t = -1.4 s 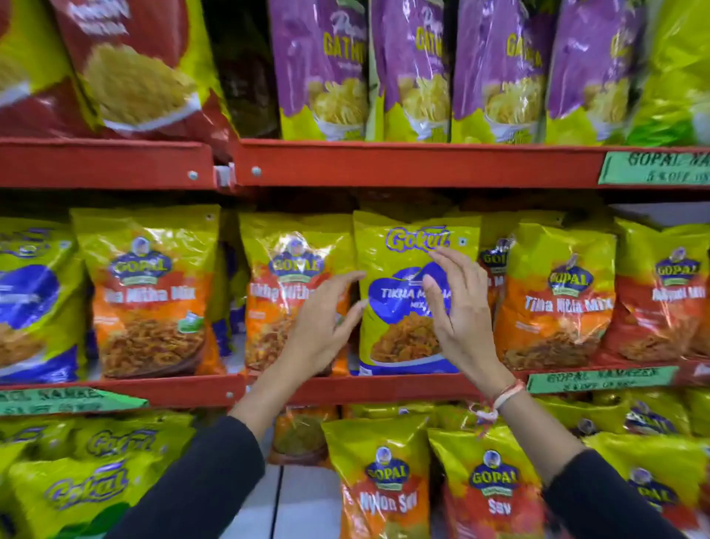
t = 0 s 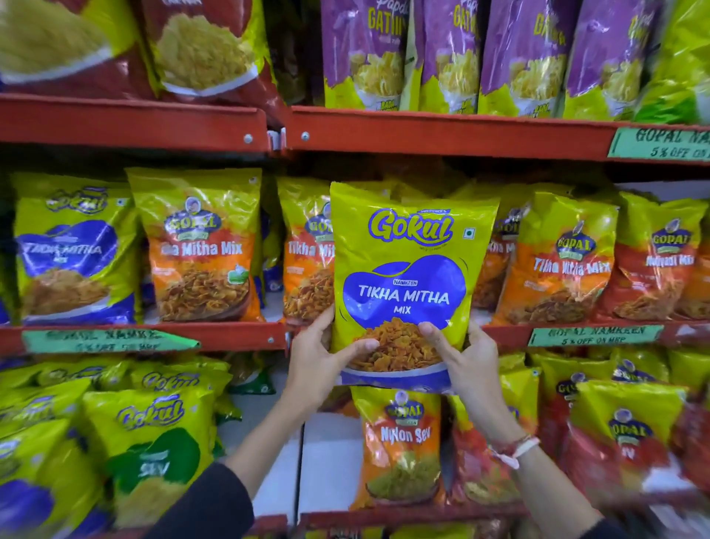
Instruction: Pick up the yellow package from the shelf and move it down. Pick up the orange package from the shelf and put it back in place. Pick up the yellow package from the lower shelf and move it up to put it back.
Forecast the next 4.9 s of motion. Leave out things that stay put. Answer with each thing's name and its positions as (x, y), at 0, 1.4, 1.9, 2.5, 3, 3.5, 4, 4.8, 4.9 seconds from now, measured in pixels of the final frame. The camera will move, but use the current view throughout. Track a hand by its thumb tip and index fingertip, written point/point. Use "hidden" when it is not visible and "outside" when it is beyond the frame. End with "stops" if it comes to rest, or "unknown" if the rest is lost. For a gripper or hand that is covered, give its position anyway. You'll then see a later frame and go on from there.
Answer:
yellow and blue Gokul Tikha Mitha Mix packet: (405, 289) (292, 459) (276, 431) stops
orange and yellow Gopal Tikha Mitha Mix packet: (201, 247) (201, 247) (198, 248) (206, 238) (268, 251) (448, 241) (453, 255) (438, 254) (438, 254)
left hand: (376, 344)/(357, 307) (266, 442)/(263, 441) (168, 287)/(139, 268) (178, 289)/(163, 258) (231, 313)/(219, 279) (435, 282)/(412, 265) (452, 280)/(424, 280) (296, 382)/(304, 384) (281, 404)/(289, 409)
right hand: (423, 327)/(427, 318) (300, 443)/(313, 428) (208, 277)/(247, 251) (204, 297)/(233, 268) (272, 323)/(292, 286) (468, 297)/(470, 266) (473, 290)/(473, 275) (354, 387)/(348, 382) (340, 409)/(331, 410)

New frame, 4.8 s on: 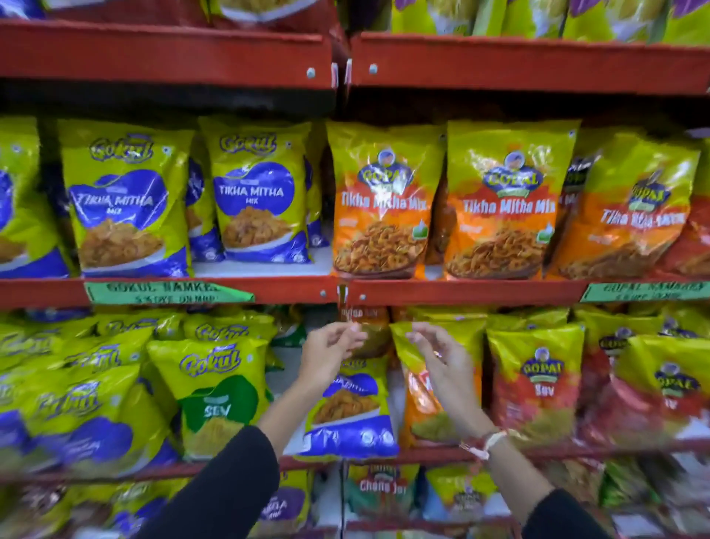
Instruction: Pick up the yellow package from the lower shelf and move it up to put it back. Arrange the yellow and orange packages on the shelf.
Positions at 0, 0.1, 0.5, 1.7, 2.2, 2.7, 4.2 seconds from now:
yellow and blue Gokul Tikha Mitha Mix packet: (349, 407) (349, 407) (347, 401) (292, 338) (238, 183) (246, 196) (247, 195)
left hand: (354, 332)/(360, 335) (336, 353)/(343, 357) (333, 383)/(309, 398) (270, 357)/(261, 356) (219, 207)/(211, 193) (200, 159)/(185, 149) (348, 206)/(338, 166)
right hand: (414, 337)/(407, 332) (395, 358)/(388, 359) (357, 385)/(374, 406) (322, 372)/(331, 347) (268, 227)/(278, 205) (298, 156)/(317, 144) (425, 199)/(437, 162)

